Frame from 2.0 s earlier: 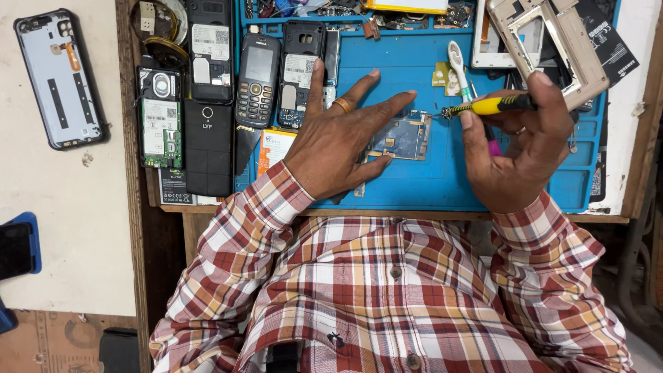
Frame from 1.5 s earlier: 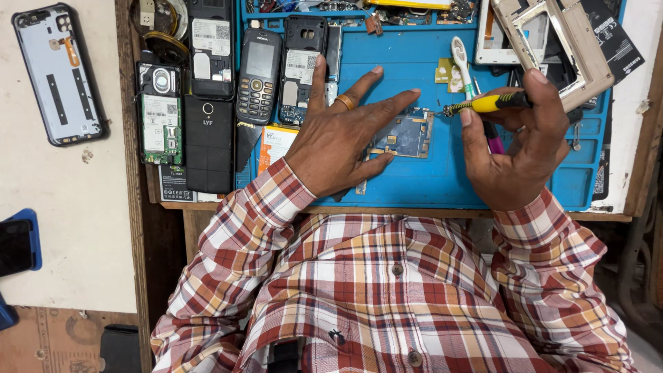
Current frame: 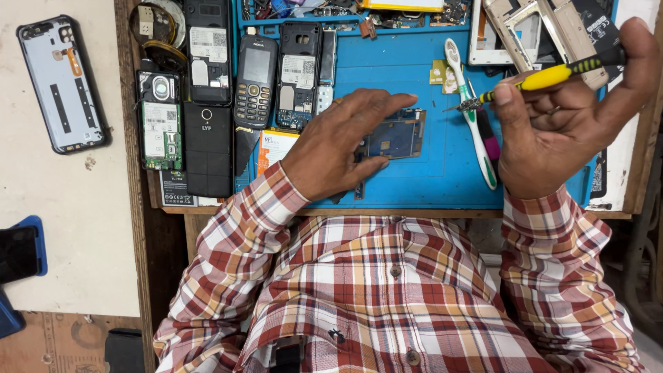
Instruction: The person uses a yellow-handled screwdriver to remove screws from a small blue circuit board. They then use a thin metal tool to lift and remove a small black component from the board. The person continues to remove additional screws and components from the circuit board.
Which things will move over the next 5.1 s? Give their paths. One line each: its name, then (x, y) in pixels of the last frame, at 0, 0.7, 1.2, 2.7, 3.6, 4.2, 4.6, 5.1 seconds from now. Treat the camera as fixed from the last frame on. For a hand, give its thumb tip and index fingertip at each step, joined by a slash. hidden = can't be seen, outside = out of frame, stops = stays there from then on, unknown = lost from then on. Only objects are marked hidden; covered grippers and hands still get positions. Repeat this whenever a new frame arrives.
yellow-handled screwdriver: (539, 81) (485, 95) (483, 98) (455, 101) (538, 79) (516, 89) stops
left hand: (385, 168)/(411, 96) (392, 170)/(405, 98) (390, 177)/(402, 102) (392, 172)/(406, 102) (389, 159)/(400, 89) (419, 149)/(419, 132) (418, 154)/(418, 140) (425, 158)/(415, 139)
right hand: (506, 103)/(617, 52) (464, 101)/(541, 60) (459, 103)/(529, 59) (431, 114)/(474, 67) (497, 104)/(634, 42) (476, 112)/(597, 63) (474, 114)/(594, 64) (470, 118)/(585, 70)

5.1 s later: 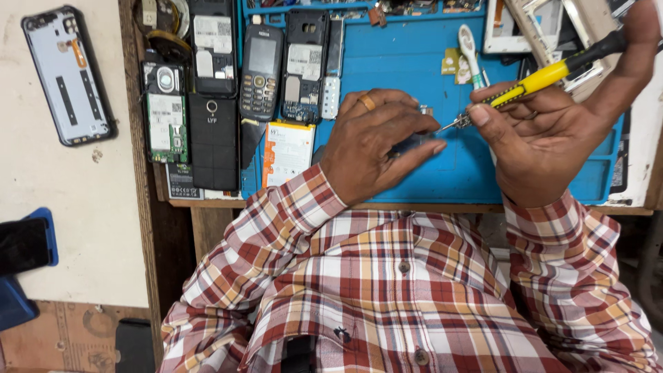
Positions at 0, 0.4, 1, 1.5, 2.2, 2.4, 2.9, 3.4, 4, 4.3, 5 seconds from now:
yellow-handled screwdriver: (535, 82) (536, 82) (535, 83) (538, 96) (552, 88) (509, 91) (490, 94) (486, 99) (466, 108) (461, 110) (481, 111)
left hand: (439, 152)/(429, 132) (437, 144)/(430, 131) (435, 144)/(428, 132) (423, 140)/(415, 116) (406, 166)/(421, 92) stops
right hand: (488, 109)/(618, 59) (488, 108)/(627, 54) (487, 109)/(624, 58) (488, 119)/(629, 77) (503, 106)/(619, 46) (472, 107)/(584, 59) (456, 109)/(548, 60) (450, 106)/(540, 73) (438, 110)/(500, 87) (436, 113)/(490, 91) (453, 117)/(538, 76)

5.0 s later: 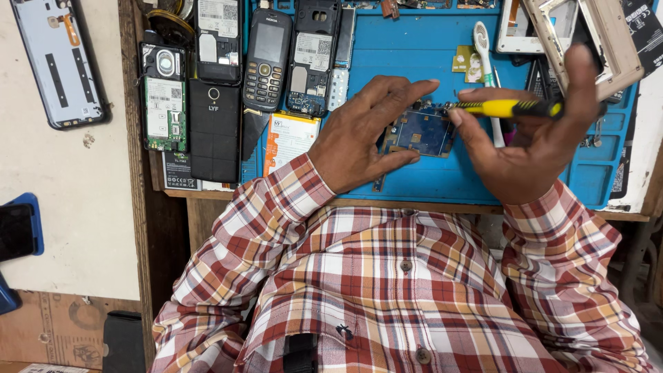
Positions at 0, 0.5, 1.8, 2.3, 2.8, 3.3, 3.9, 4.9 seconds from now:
yellow-handled screwdriver: (497, 108) (539, 92) (543, 126) (536, 136) (536, 139) (518, 93) (488, 92) (476, 94)
small blue circuit board: (421, 131) (422, 128) (424, 122) (428, 122) (430, 121) (425, 129) (420, 131) (416, 135)
left hand: (417, 164)/(434, 82) (419, 159)/(423, 83) (436, 150)/(424, 140) (433, 151)/(424, 141) (434, 150)/(426, 139) (422, 145)/(417, 81) (420, 146)/(419, 85) (418, 151)/(419, 88)
right hand: (465, 113)/(564, 72) (501, 102)/(640, 51) (492, 139)/(542, 107) (485, 141)/(618, 85) (488, 139)/(621, 115) (485, 103)/(599, 58) (454, 97)/(546, 44) (445, 104)/(510, 56)

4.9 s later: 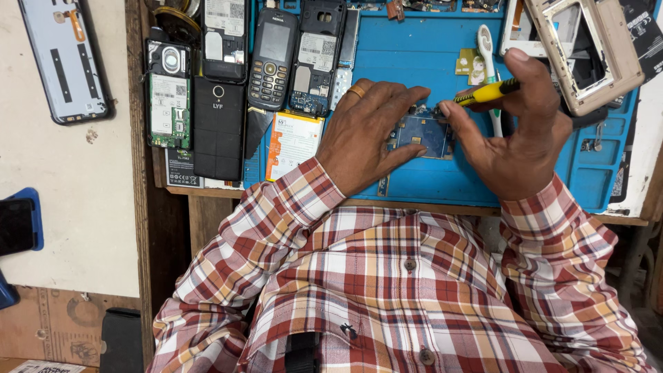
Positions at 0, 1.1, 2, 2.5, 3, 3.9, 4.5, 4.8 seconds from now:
yellow-handled screwdriver: (483, 94) (584, 80) (550, 114) (531, 122) (526, 130) (525, 129) (555, 112) (541, 115)
small blue circuit board: (421, 135) (432, 137) (448, 165) (446, 166) (446, 164) (447, 165) (439, 154) (441, 154)
left hand: (422, 151)/(425, 88) (415, 132)/(425, 74) (426, 167)/(444, 131) (426, 167)/(443, 133) (425, 164)/(440, 131) (422, 161)/(439, 131) (427, 150)/(425, 137) (429, 156)/(429, 141)
right hand: (451, 104)/(518, 58) (535, 99)/(659, 50) (494, 126)/(512, 119) (486, 138)/(502, 129) (479, 137)/(595, 90) (479, 138)/(570, 81) (508, 129)/(623, 76) (497, 129)/(632, 74)

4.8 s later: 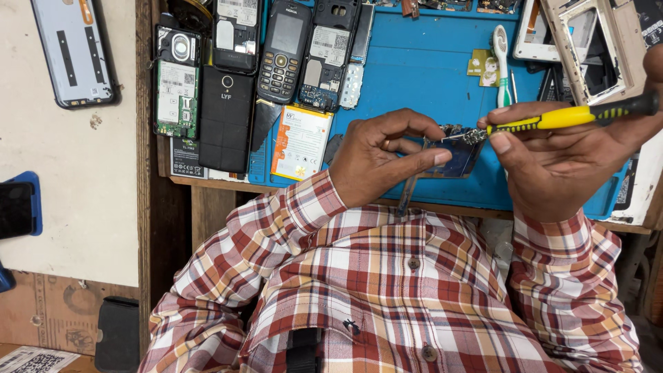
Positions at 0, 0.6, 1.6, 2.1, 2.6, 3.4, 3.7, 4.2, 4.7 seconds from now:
yellow-handled screwdriver: (553, 119) (550, 127) (544, 135) (549, 134) (538, 140) (515, 142) (514, 139) (570, 128) (607, 114)
small blue circuit board: (452, 154) (452, 156) (452, 159) (452, 155) (451, 157) (448, 155) (450, 157) (456, 151) (450, 121)
left hand: (439, 156)/(439, 140) (439, 152)/(438, 142) (437, 155)/(437, 147) (430, 152)/(434, 111) (430, 152)/(438, 118) (432, 151)/(440, 118) (433, 151)/(440, 119) (433, 149)/(440, 117) (417, 124)/(421, 85)
right hand: (508, 131)/(649, 80) (500, 135)/(630, 87) (500, 146)/(635, 86) (501, 138)/(654, 101) (492, 139)/(638, 112) (474, 146)/(587, 123) (475, 137)/(575, 124) (521, 123)/(647, 104) (556, 113)/(562, 112)

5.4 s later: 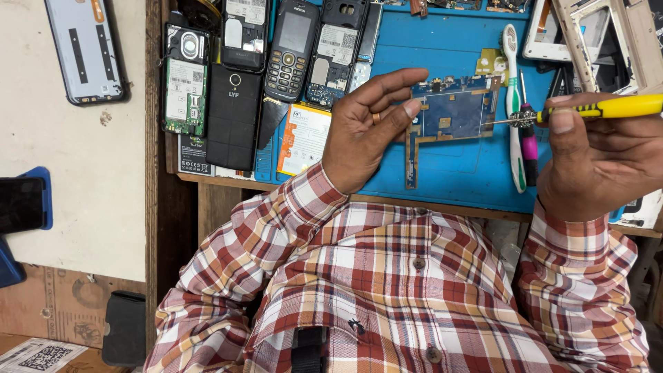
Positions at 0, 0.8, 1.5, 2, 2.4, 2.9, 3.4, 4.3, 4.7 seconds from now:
yellow-handled screwdriver: (613, 109) (550, 140) (623, 118) (627, 114) (594, 129) (615, 126) (613, 125) (605, 122) (580, 131)
small blue circuit board: (452, 111) (451, 110) (450, 112) (447, 113) (446, 122) (447, 120) (436, 114) (432, 126) (432, 126)
left hand: (415, 109)/(422, 73) (414, 108)/(422, 71) (412, 105)/(422, 71) (411, 103)/(419, 71) (414, 106)/(424, 77) (410, 104)/(422, 75) (397, 95)/(407, 66) (414, 105)/(417, 76) (414, 110)/(418, 81)
right hand: (561, 109)/(562, 107) (509, 138)/(540, 119) (573, 116)/(574, 108) (573, 112)/(583, 111) (543, 126)/outside (560, 121)/outside (560, 119)/outside (556, 119)/outside (538, 127)/outside

